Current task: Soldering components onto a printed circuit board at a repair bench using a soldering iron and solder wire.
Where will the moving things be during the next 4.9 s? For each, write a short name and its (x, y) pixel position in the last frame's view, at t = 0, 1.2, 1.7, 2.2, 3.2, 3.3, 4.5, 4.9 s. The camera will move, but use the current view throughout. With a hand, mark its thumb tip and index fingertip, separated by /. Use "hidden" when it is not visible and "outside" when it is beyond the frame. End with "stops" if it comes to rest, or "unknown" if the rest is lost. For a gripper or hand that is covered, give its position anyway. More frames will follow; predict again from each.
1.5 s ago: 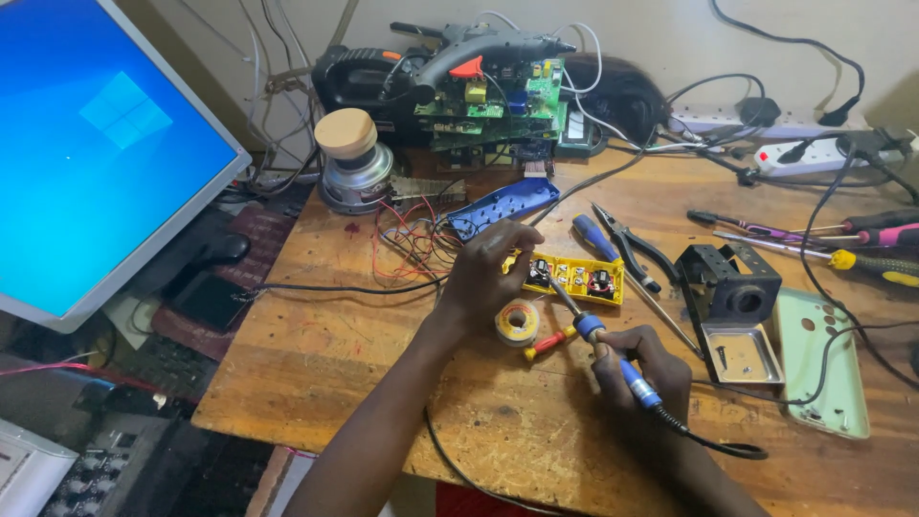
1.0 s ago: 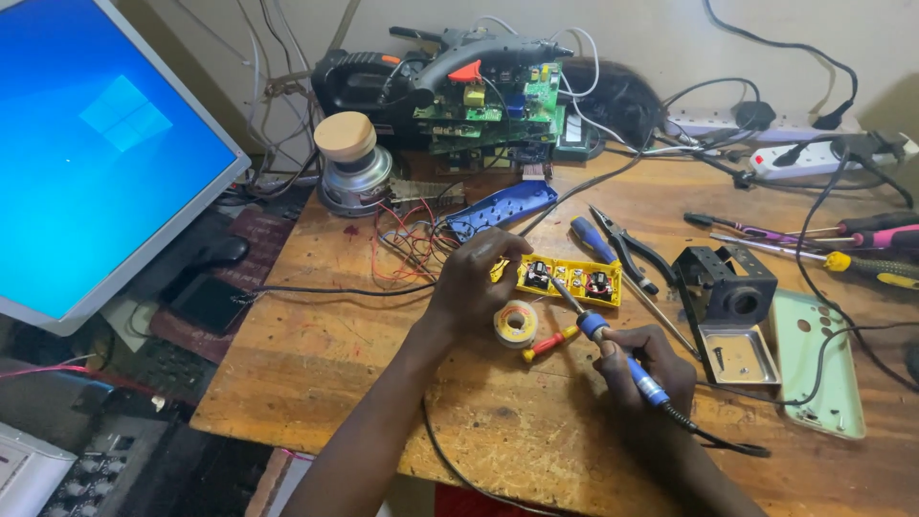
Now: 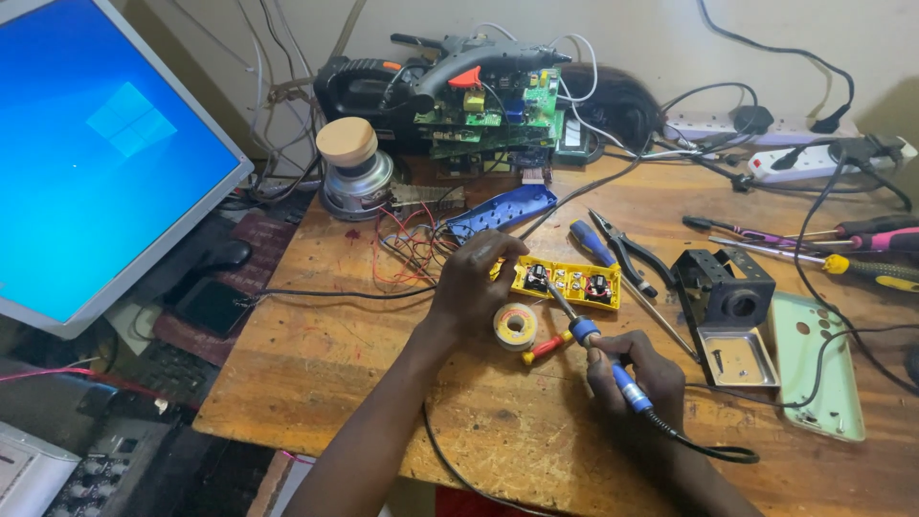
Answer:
small red and yellow screwdriver: (550, 345) (550, 345) (558, 343) (529, 316) (508, 275) (508, 274) (515, 273) (518, 275)
left hand: (512, 257)/(521, 253) (509, 273)/(518, 255) (555, 357)/(546, 334) (527, 328)/(524, 320) (515, 280)/(507, 274) (516, 280)/(508, 274) (523, 279)/(519, 275) (525, 281)/(522, 277)

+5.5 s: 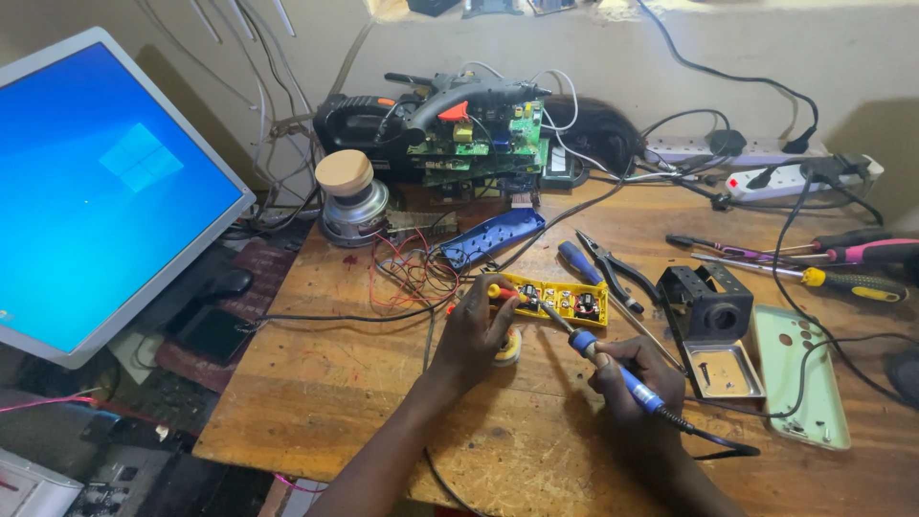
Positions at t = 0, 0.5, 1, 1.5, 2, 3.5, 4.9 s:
blue soldering iron: (605, 362) (604, 362) (604, 362) (603, 363) (605, 365) (649, 344) (686, 333)
right hand: (603, 357)/(599, 359) (601, 357)/(597, 358) (604, 357)/(598, 358) (603, 359)/(598, 357) (603, 358)/(598, 360) (654, 339)/(646, 338) (692, 327)/(687, 321)

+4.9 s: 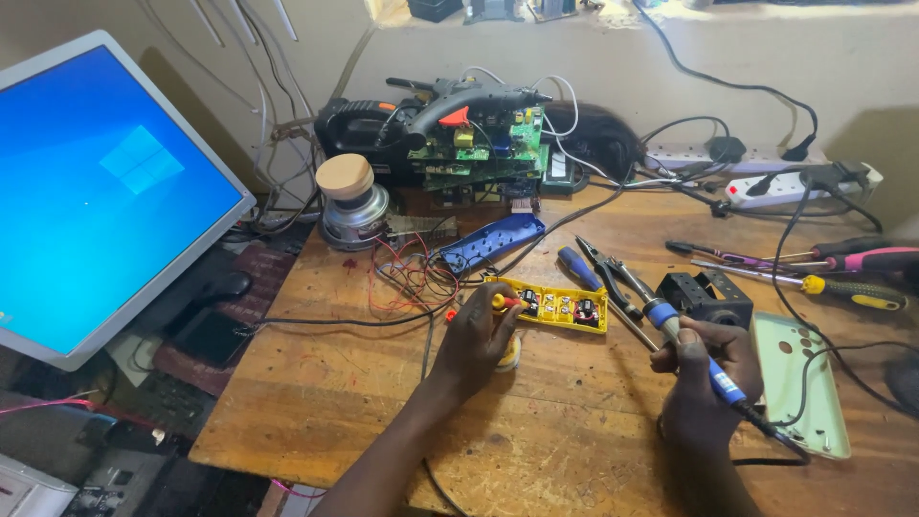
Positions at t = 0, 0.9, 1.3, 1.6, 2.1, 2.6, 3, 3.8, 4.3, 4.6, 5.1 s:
small red and yellow screwdriver: (510, 303) (511, 301) (510, 302) (511, 302) (510, 302) (510, 302) (509, 303) (523, 338) (553, 371) (537, 357) (537, 357)
left hand: (516, 310)/(514, 299) (517, 310)/(513, 300) (516, 310)/(514, 300) (517, 310)/(514, 300) (517, 309)/(513, 299) (518, 310)/(514, 299) (518, 310)/(514, 299) (534, 348)/(524, 335) (576, 405)/(557, 374) (504, 301)/(500, 288) (502, 309)/(501, 303)

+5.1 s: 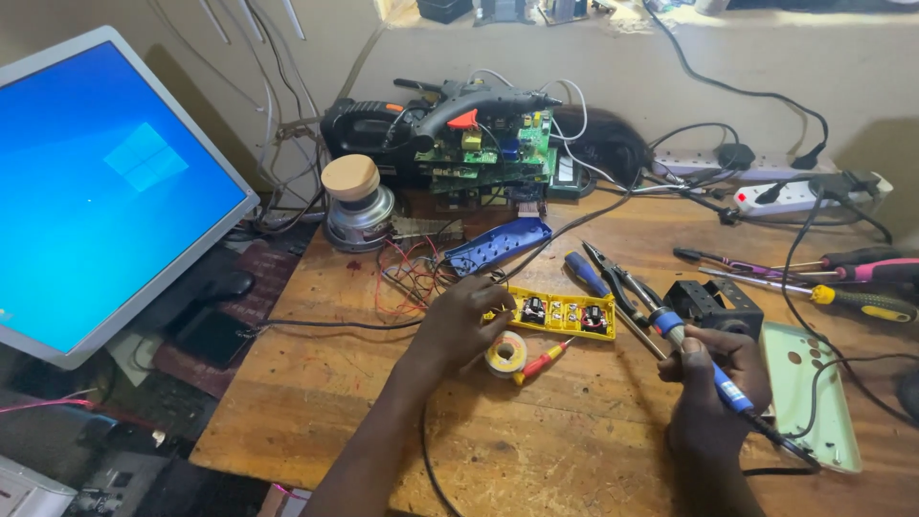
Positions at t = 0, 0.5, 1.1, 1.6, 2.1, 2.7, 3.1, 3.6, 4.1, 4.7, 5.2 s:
blue soldering iron: (689, 346) (688, 346) (691, 342) (828, 449) (789, 386) (769, 385) stops
small red and yellow screwdriver: (543, 360) (543, 360) (543, 360) (543, 360) (543, 360) (543, 360) (543, 360) (541, 372) (602, 351) (555, 349) (552, 356)
left hand: (507, 315)/(505, 309) (504, 322)/(509, 314) (518, 311)/(517, 307) (524, 303)/(523, 303) (527, 309)/(526, 306) (521, 314)/(525, 309) (521, 312)/(526, 308) (523, 315)/(526, 309) (522, 317)/(523, 308) (524, 315)/(523, 309) (529, 312)/(528, 307)
right hand: (694, 342)/(693, 335) (692, 341)/(690, 335) (692, 337)/(691, 333) (846, 445)/(836, 441) (763, 395)/(738, 377) (564, 331)/(551, 306) (547, 383)/(538, 362) (548, 380)/(540, 360) (573, 339)/(592, 340) (540, 352)/(552, 344) (539, 360)/(547, 350)

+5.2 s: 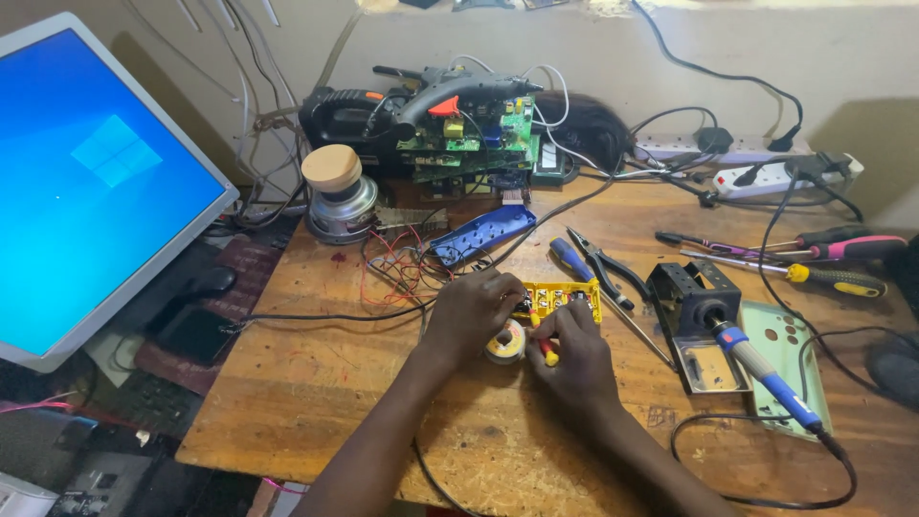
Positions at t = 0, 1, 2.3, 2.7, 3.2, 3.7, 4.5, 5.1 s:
small red and yellow screwdriver: (543, 340) (553, 343) (591, 357) stops
black needle-nose pliers: (600, 263) (600, 263) (593, 252) (584, 249) (580, 235) (537, 242) (583, 273) (566, 280)
blue-handled long screwdriver: (595, 283) (595, 283) (595, 283) (590, 286) (550, 263) stops
left hand: (519, 297)/(518, 293) (521, 296)/(522, 292) (515, 294)/(516, 285) (511, 298)/(512, 283) (509, 289)/(516, 276) (555, 255)/(541, 225) (506, 291)/(513, 282) (509, 269)/(522, 275)
right hand: (529, 345)/(537, 335) (532, 342)/(539, 338) (596, 273)/(616, 270) (595, 254)/(611, 257) (597, 237)/(603, 236) (555, 255)/(539, 240) (627, 298)/(579, 264) (612, 290)/(573, 260)

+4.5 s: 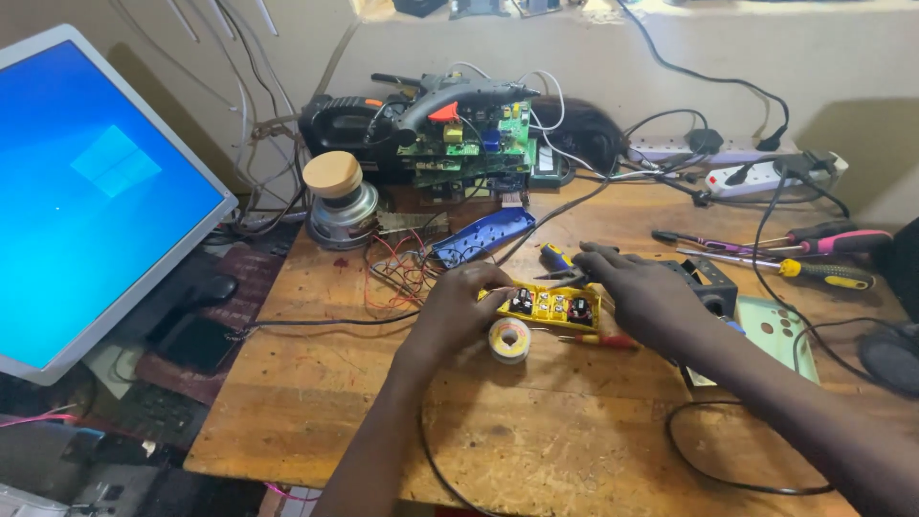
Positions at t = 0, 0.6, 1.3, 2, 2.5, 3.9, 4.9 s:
yellow casing with circuit board: (541, 303) (542, 305) (549, 313) (568, 297) (568, 297) (570, 298) (578, 299)
black needle-nose pliers: (582, 273) (565, 280) (537, 277) (570, 268) (605, 251) (574, 267) (709, 193)
left hand: (508, 293)/(514, 284) (511, 270)/(523, 277) (522, 255)/(537, 265) (514, 271)/(523, 269) (514, 267)/(515, 262) (539, 302)/(545, 277) (541, 300)/(561, 276)
right hand: (625, 296)/(578, 264) (610, 290)/(572, 260) (544, 273)/(534, 257) (587, 265)/(584, 260) (621, 263)/(611, 239) (563, 285)/(564, 280) (692, 208)/(683, 177)

